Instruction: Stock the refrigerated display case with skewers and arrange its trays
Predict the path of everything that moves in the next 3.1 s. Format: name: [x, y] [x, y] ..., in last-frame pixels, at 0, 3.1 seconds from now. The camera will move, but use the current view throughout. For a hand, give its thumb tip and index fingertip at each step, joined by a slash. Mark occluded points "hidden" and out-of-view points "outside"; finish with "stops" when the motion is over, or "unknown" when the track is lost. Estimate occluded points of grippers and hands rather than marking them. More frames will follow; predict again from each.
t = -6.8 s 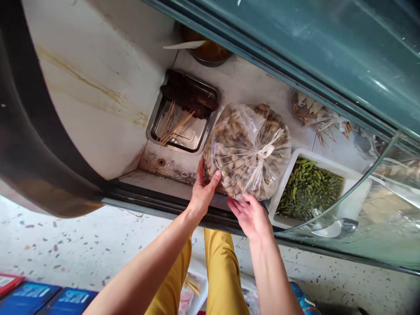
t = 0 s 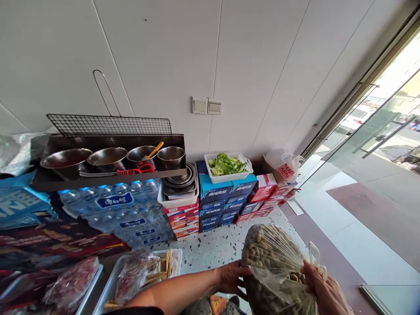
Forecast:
clear plastic bag of peanuts: [277, 271] [263, 168]
left hand: [251, 274]/[256, 268] [266, 181]/[256, 183]
right hand: [299, 261]/[305, 277] [261, 159]/[260, 161]

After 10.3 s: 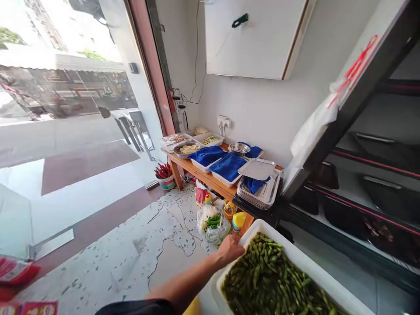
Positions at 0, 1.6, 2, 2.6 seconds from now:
white tub of green edamame: [279, 280] [149, 173] [152, 168] [173, 181]
left hand: [239, 254]/[243, 252] [117, 171]/[118, 172] [125, 166]/[123, 168] [146, 182]/[145, 184]

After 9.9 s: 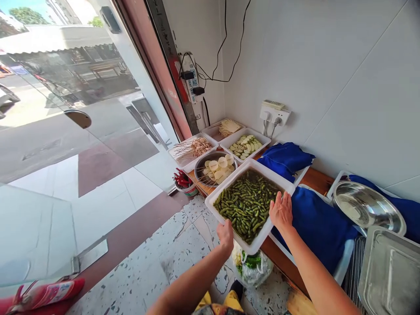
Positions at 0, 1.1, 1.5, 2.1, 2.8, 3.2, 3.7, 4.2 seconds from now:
right hand: [273, 201]/[279, 192] outside outside unknown

